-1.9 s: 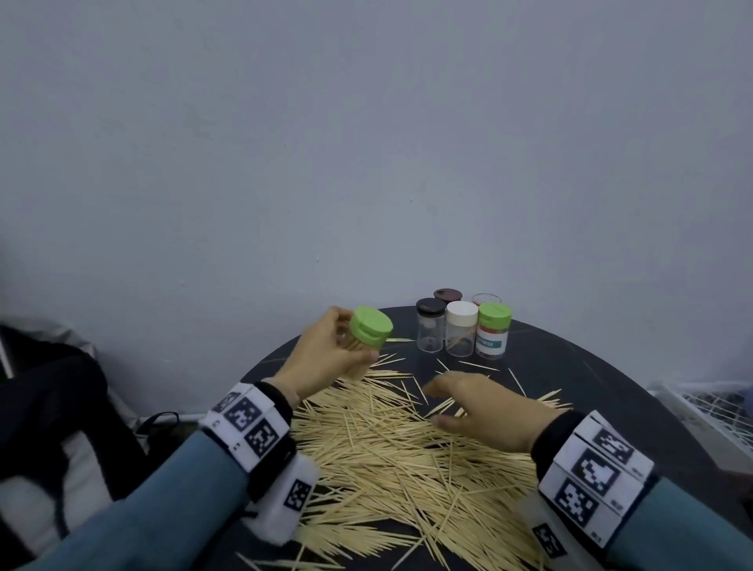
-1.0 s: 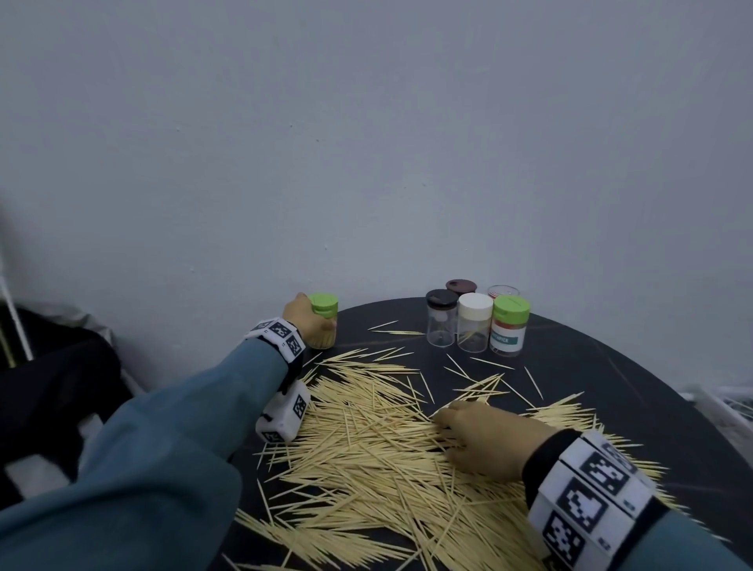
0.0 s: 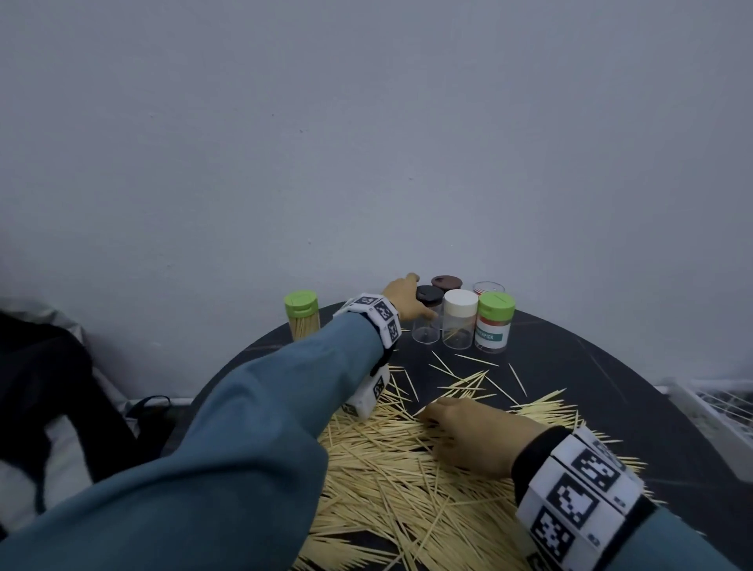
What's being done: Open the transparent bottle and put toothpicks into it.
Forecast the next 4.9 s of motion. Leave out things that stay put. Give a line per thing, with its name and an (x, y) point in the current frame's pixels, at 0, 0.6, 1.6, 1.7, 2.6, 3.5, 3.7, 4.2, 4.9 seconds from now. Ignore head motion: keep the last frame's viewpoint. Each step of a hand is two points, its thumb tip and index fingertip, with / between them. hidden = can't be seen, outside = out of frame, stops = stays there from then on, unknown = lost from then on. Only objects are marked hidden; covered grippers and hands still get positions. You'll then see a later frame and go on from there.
transparent plastic bottle: (427, 320) (419, 300) (383, 371) (384, 371) (385, 387) (404, 386) (417, 396) (434, 421) (418, 410)
black round lid: (428, 293) (423, 274) (411, 336) (411, 338) (415, 349) (505, 356) (590, 394) (634, 431) hidden
left hand: (436, 316)/(414, 280) (428, 293)/(415, 267) (416, 362)/(406, 324) (414, 365)/(406, 325) (422, 379)/(424, 342) (427, 383)/(430, 339) (443, 402)/(444, 352) (449, 431)/(453, 371) (440, 417)/(444, 364)
right hand: (427, 440)/(414, 410) (428, 440)/(411, 409) (437, 375)/(425, 363) (440, 334)/(423, 330) (420, 348)/(404, 338) (491, 369)/(489, 329) (587, 411)/(564, 376) (643, 453)/(615, 407) (521, 449)/(518, 409)

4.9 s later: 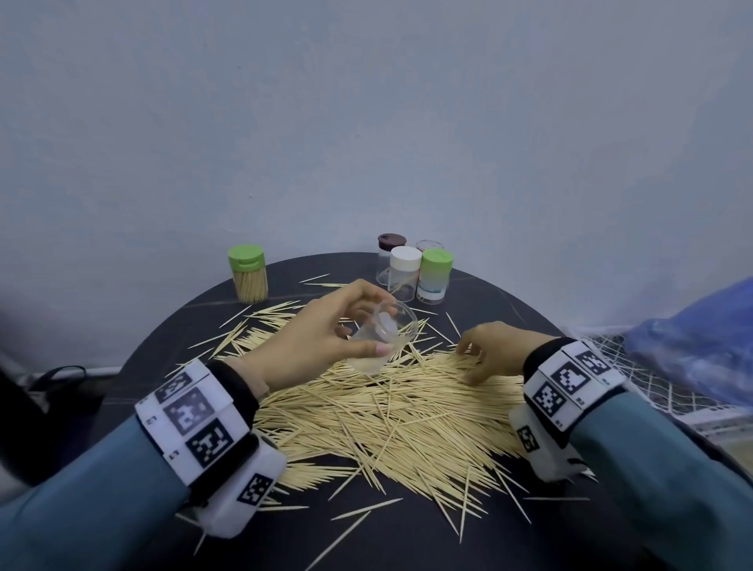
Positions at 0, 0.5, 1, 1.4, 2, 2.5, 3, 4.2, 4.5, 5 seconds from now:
transparent plastic bottle: (381, 337) (378, 336) (377, 331) (369, 324) (346, 322) (349, 348) (372, 355) (383, 338) (380, 341) (387, 343)
bunch of toothpicks: hidden hidden hidden (408, 334) (392, 302) (399, 298) (433, 256) (390, 328) (389, 338) (394, 342)
left hand: (395, 348)/(399, 303) (393, 346)/(395, 302) (388, 337)/(389, 297) (380, 326)/(378, 288) (359, 322)/(353, 283) (365, 348)/(361, 311) (388, 356)/(385, 317) (401, 335)/(396, 296) (397, 340)/(390, 302) (400, 338)/(400, 302)
right hand: (456, 379)/(453, 349) (432, 377)/(422, 355) (409, 360)/(414, 360) (406, 343)/(411, 347) (384, 305)/(385, 319) (392, 296)/(389, 312) (432, 229)/(415, 239) (401, 295)/(381, 304) (413, 287)/(395, 296) (474, 400)/(460, 355)

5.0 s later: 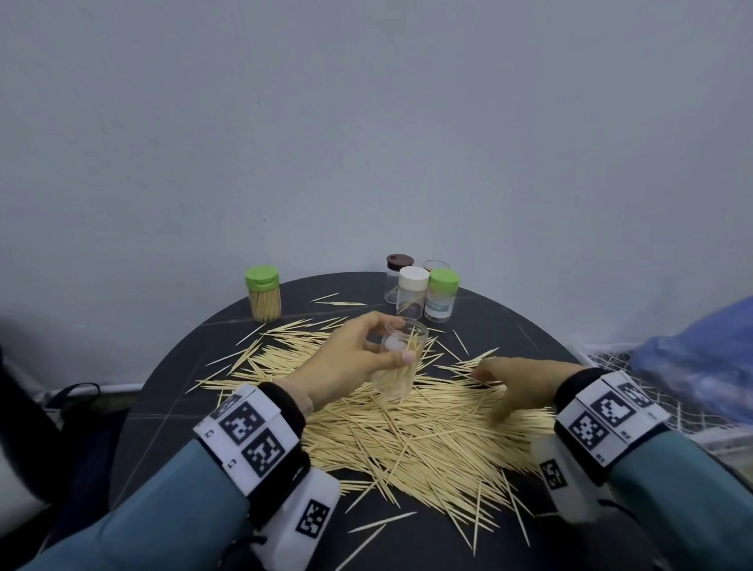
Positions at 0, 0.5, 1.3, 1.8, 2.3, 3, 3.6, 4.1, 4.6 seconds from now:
transparent plastic bottle: (399, 360) (395, 361) (390, 360) (383, 353) (380, 357) (382, 366) (384, 360) (382, 358) (379, 355)
bunch of toothpicks: (406, 359) (402, 360) (396, 357) (390, 350) (387, 354) (389, 362) hidden hidden hidden
bunch of toothpicks: hidden hidden (446, 369) (448, 363) (456, 367) (444, 332) (410, 316) (396, 338) (386, 345)
left hand: (412, 355)/(411, 320) (411, 358)/(407, 323) (408, 355)/(403, 322) (399, 349)/(393, 319) (397, 352)/(392, 320) (399, 361)/(395, 329) (404, 352)/(401, 320) (403, 351)/(401, 314) (399, 348)/(392, 315)
right hand: (483, 416)/(468, 372) (459, 404)/(456, 383) (445, 372)/(450, 384) (444, 366)/(446, 377) (444, 373)/(454, 375) (431, 317)/(431, 322) (410, 296)/(390, 290) (403, 305)/(379, 312) (392, 319)/(380, 322)

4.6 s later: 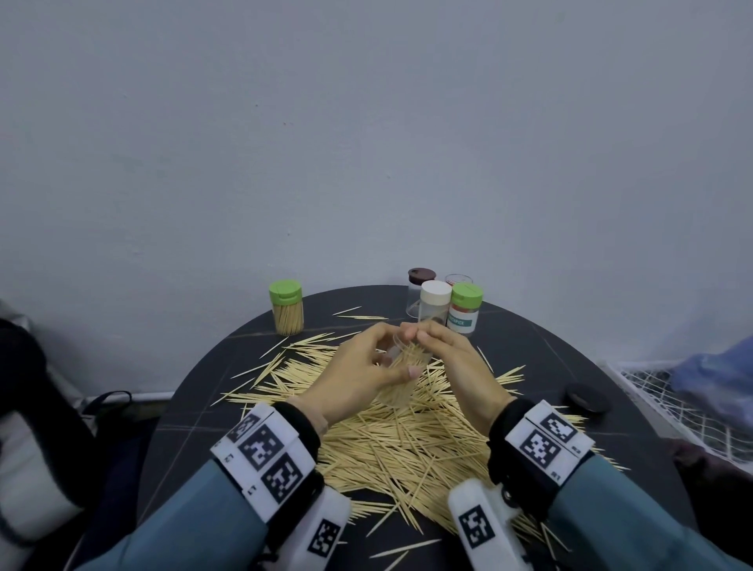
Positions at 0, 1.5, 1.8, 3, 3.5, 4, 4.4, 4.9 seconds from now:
transparent plastic bottle: (401, 372) (418, 383) (417, 384) (416, 388) (410, 393) (407, 397) (418, 393) (408, 376)
bunch of toothpicks: (408, 361) (426, 378) (426, 379) (423, 380) (417, 386) (416, 392) hidden hidden
bunch of toothpicks: hidden hidden hidden (466, 374) (461, 343) (466, 310) (447, 329) (427, 345)
left hand: (422, 365)/(414, 331) (436, 383)/(434, 343) (436, 384)/(435, 344) (435, 388)/(434, 347) (431, 393)/(423, 357) (429, 403)/(423, 360) (443, 391)/(432, 356) (431, 364)/(424, 337)
right hand: (414, 335)/(402, 338) (510, 418)/(504, 396) (480, 420)/(478, 392) (473, 387)/(472, 401) (448, 335)/(438, 339) (457, 292)/(454, 286) (441, 309)/(434, 306) (424, 322)/(403, 320)

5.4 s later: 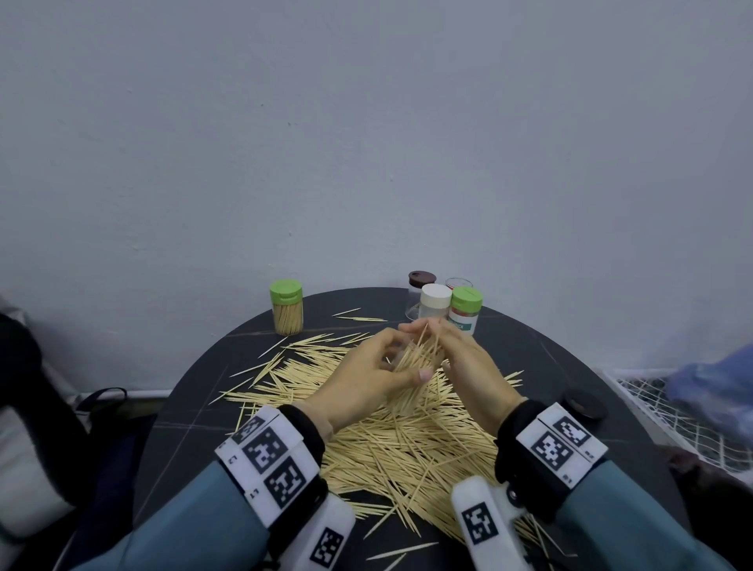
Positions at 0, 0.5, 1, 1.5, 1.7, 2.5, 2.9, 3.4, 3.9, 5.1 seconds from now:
transparent plastic bottle: (408, 377) (402, 367) (388, 350) (390, 355) (392, 359) (421, 369) (424, 377) (422, 375) (420, 376) (411, 372)
bunch of toothpicks: (418, 359) (410, 352) (393, 349) (395, 355) (397, 359) (430, 369) (434, 377) (431, 377) (429, 377) (418, 373)
left hand: (433, 369)/(422, 340) (425, 361)/(414, 329) (412, 370)/(403, 325) (413, 377)/(407, 330) (414, 381)/(410, 333) (445, 380)/(436, 337) (448, 388)/(440, 343) (444, 388)/(439, 342) (443, 387)/(437, 342) (433, 385)/(429, 340)
right hand: (428, 322)/(403, 331) (431, 320)/(408, 313) (417, 340)/(418, 338) (413, 350)/(412, 346) (415, 349)/(411, 343) (530, 438)/(526, 403) (616, 556)/(565, 452) (529, 482)/(509, 436) (485, 417)/(490, 391) (450, 405)/(459, 413)

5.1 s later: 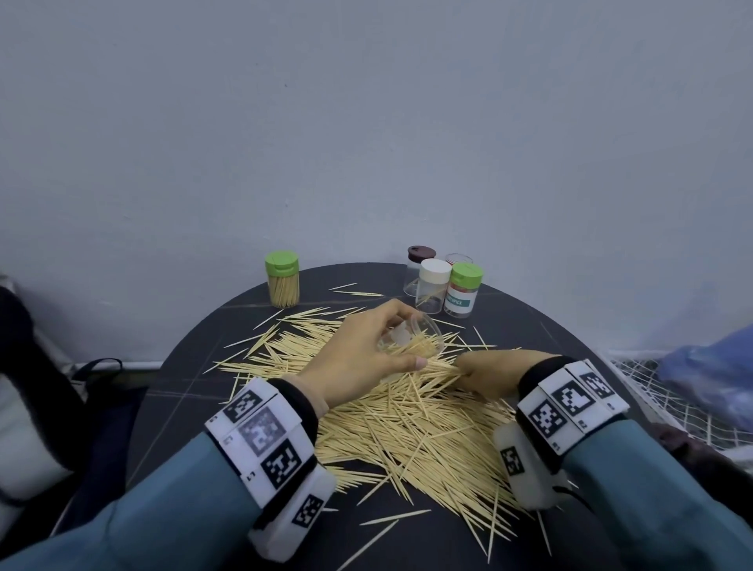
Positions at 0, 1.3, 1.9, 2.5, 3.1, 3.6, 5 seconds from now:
transparent plastic bottle: (408, 345) (408, 362) (407, 370) (409, 362) (399, 351) (399, 352) (388, 340)
bunch of toothpicks: (415, 346) (418, 358) (419, 364) hidden hidden hidden hidden
bunch of toothpicks: (449, 371) (475, 279) (476, 282) (450, 305) (419, 323) (416, 330) (395, 331)
left hand: (431, 358)/(428, 314) (438, 368)/(427, 337) (438, 375)/(426, 344) (436, 360)/(424, 336) (426, 349)/(415, 320) (426, 349)/(417, 326) (419, 347)/(404, 310)
right hand: (447, 379)/(455, 387) (463, 269)/(459, 273) (463, 272)/(458, 262) (447, 287)/(435, 287) (410, 299)/(396, 296) (413, 305)/(394, 305) (420, 294)/(398, 295)

